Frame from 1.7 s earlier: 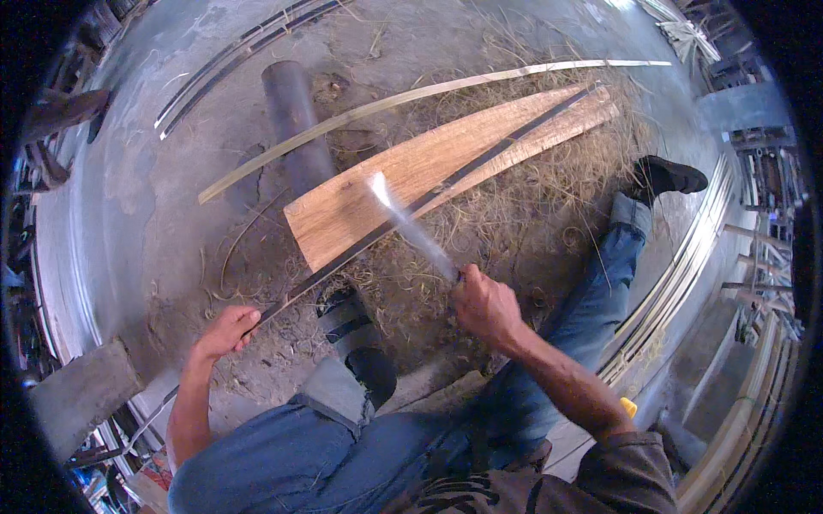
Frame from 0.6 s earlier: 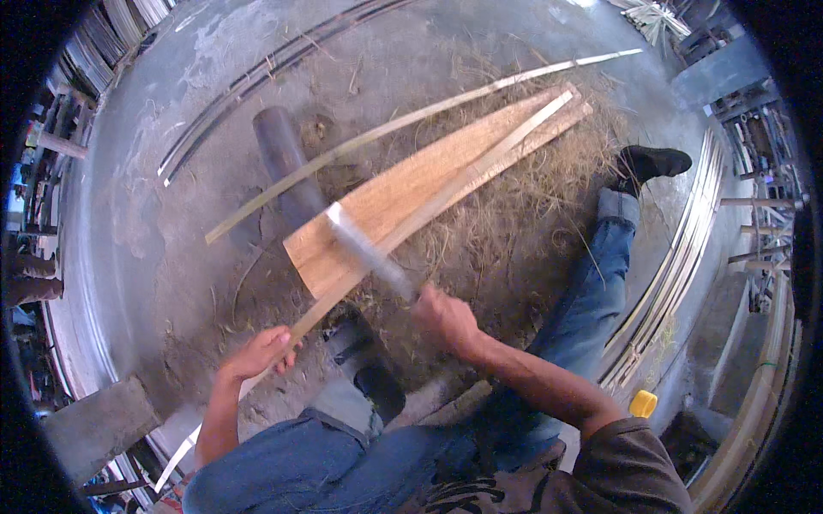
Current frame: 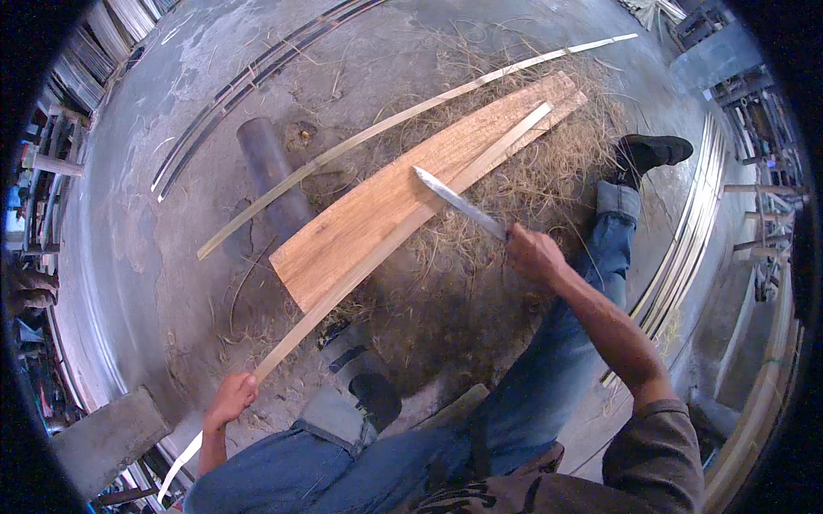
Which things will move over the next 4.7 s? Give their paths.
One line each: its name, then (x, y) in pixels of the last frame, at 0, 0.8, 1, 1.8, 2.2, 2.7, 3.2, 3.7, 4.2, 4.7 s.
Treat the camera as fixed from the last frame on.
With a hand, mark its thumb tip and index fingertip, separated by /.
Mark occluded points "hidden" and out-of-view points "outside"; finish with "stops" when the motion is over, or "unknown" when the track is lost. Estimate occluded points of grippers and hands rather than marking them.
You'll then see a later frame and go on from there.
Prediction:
large knife with wooden handle: (482, 220) (388, 268) (379, 306) (512, 181) (348, 300) (443, 249) (479, 222) (476, 212) (503, 199) (548, 167)
long bamboo strip with one dark side: (283, 350) (313, 326) (299, 340) (285, 349) (284, 335) (280, 359) (274, 370) (268, 370) (259, 357) (268, 373)
left hand: (253, 377)/(253, 394) (302, 339)/(299, 359) (288, 358)/(283, 376) (259, 367)/(259, 384) (267, 343)/(263, 362) (256, 370)/(255, 385) (251, 381)/(249, 400) (245, 385)/(246, 407) (260, 354)/(267, 366) (338, 299)/(338, 305)
right hand: (528, 230)/(532, 227) (431, 307)/(431, 303) (422, 338)/(427, 331) (546, 210)/(552, 196) (399, 334)/(405, 332) (458, 298)/(465, 284) (492, 262)/(496, 252) (515, 240)/(521, 229) (518, 242)/(515, 219) (568, 224)/(570, 202)

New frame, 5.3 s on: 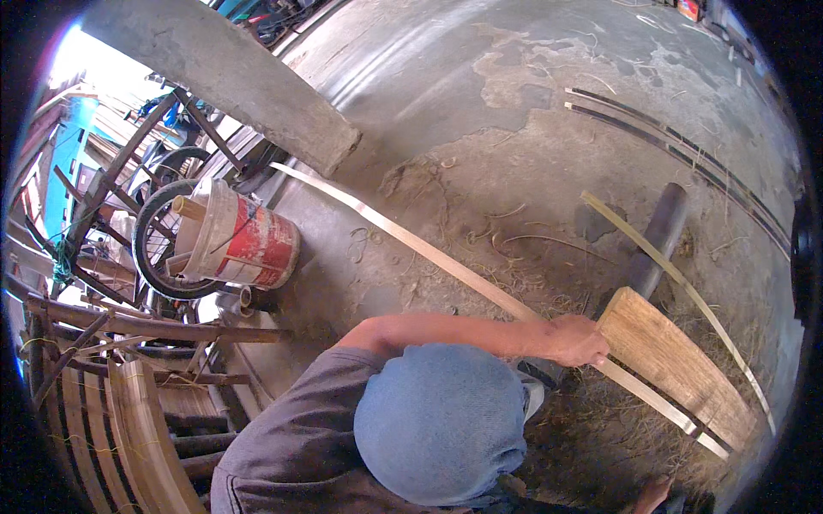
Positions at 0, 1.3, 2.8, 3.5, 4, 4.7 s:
large knife with wooden handle: (684, 452) (679, 430) (632, 364) (644, 392) (594, 361) (639, 419)
long bamboo strip with one dark side: (495, 296) (496, 284) (538, 297) (495, 299) (558, 298) (537, 295)
left hand: (595, 361)/(589, 355) (576, 336)/(568, 335) (545, 301)/(514, 303) (483, 297)/(464, 294) (577, 309)/(554, 310) (559, 303)/(534, 300)
right hand: (656, 481)/(669, 471) (661, 461)/(669, 454) (598, 410)/(605, 408) (642, 434)/(649, 434) (590, 403)/(593, 403) (612, 439)/(622, 440)

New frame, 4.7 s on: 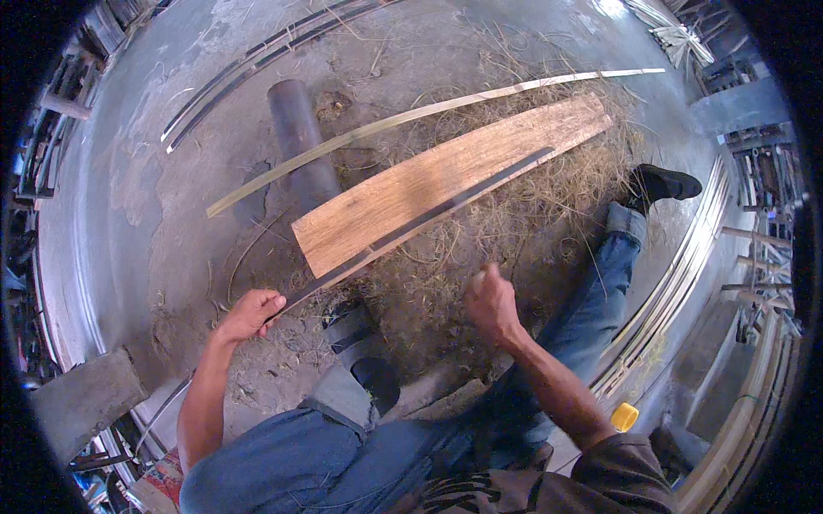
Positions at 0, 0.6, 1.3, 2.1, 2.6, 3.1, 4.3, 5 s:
large knife with wooden handle: (473, 247) (511, 204) (431, 236) (533, 210) (566, 187) (353, 303) (407, 248) (503, 193)
long bamboo strip with one dark side: (267, 316) (266, 312) (259, 327) (266, 324) (278, 318) (275, 333) (280, 329) (272, 353)
left hand: (285, 299)/(273, 319) (280, 299)/(276, 317) (273, 303)/(275, 332) (285, 309)/(280, 329) (302, 303)/(294, 315) (302, 304)/(291, 325) (296, 314)/(289, 339) (280, 347)/(276, 364)
right hand: (475, 285)/(484, 273) (540, 233)/(550, 226) (453, 282)/(461, 277) (528, 237)/(536, 230) (542, 233)/(553, 223) (391, 334)/(394, 324) (448, 292)/(449, 287) (510, 245)/(517, 232)

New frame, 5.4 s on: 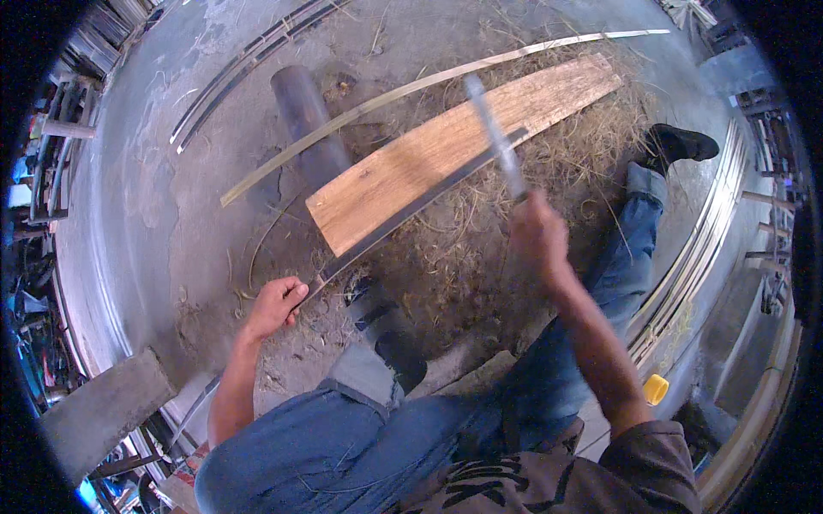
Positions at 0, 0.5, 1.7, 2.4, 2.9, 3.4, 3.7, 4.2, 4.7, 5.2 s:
large knife with wooden handle: (509, 167) (423, 258) (503, 151) (423, 218) (518, 178) (517, 150) (374, 308) (480, 201) (457, 186) (418, 251)
long bamboo strip with one dark side: (283, 310) (283, 306) (280, 306) (289, 305) (291, 309) (311, 294) (302, 316) (303, 322) (293, 300) (281, 287)
left hand: (305, 287)/(301, 302) (302, 286)/(297, 303) (298, 285)/(296, 312) (309, 271)/(311, 301) (312, 285)/(308, 307) (336, 272)/(333, 300) (325, 298)/(313, 316) (321, 310)/(313, 331) (320, 273)/(318, 292) (309, 265)/(300, 287)
right hand: (516, 220)/(522, 213) (449, 291)/(457, 280) (520, 205)/(527, 196) (441, 267)/(454, 254) (523, 221)/(534, 213) (534, 206)/(541, 192) (421, 321)/(419, 310) (516, 239)/(521, 231) (476, 231)/(483, 223) (456, 279)/(464, 264)

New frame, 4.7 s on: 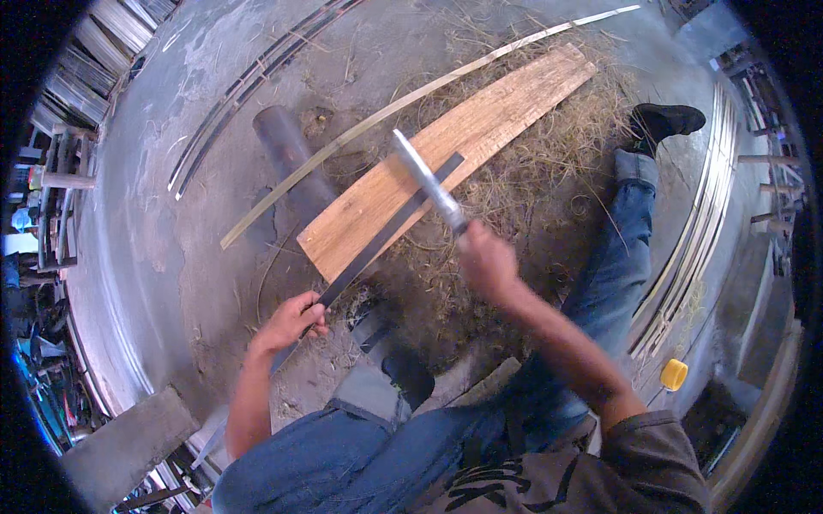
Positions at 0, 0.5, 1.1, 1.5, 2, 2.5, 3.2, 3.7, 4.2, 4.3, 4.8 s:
large knife with wooden handle: (445, 203) (412, 266) (459, 213) (504, 163) (460, 209) (379, 302) (496, 168) (433, 246) (459, 229) (416, 289) (379, 290)
long bamboo strip with one dark side: (298, 329) (286, 318) (284, 321) (293, 326) (296, 325) (310, 330) (297, 340) (288, 325) (289, 324) (289, 321) (284, 319)
left hand: (320, 301)/(321, 319) (310, 295)/(304, 317) (307, 297)/(302, 318) (316, 303)/(315, 323) (318, 296)/(320, 313) (330, 307)/(324, 333) (319, 320)/(313, 342) (311, 302)/(307, 322) (313, 300)/(309, 319) (311, 292)/(308, 311) (304, 292)/(304, 308)
right hand: (468, 244)/(475, 236) (453, 294)/(460, 278) (485, 255)/(489, 235) (507, 218)/(516, 201) (494, 249)/(501, 236) (420, 322)/(421, 315) (511, 220)/(518, 206) (447, 302)/(452, 293) (482, 277)/(484, 269) (453, 306)/(454, 300) (420, 318)/(420, 310)

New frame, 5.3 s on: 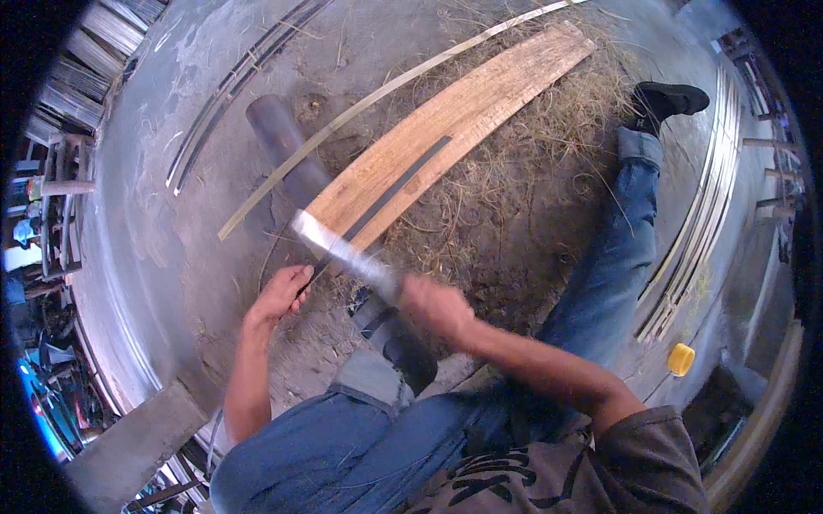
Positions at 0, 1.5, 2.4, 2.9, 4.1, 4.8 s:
large knife with wooden handle: (373, 272) (440, 197) (465, 151) stops
long bamboo strip with one dark side: (283, 305) (285, 310) (288, 317) (390, 197) (542, 211) (679, 242)
left hand: (310, 266)/(310, 283) (309, 273)/(306, 293) (309, 275)/(309, 305) (441, 141)/(427, 163) (596, 220)/(571, 217) (384, 202)/(383, 192)
right hand: (415, 299)/(418, 288) (470, 234)/(478, 224) (477, 190)/(487, 178) (294, 346)/(294, 343) (386, 322)/(371, 282) (684, 228)/(680, 232)

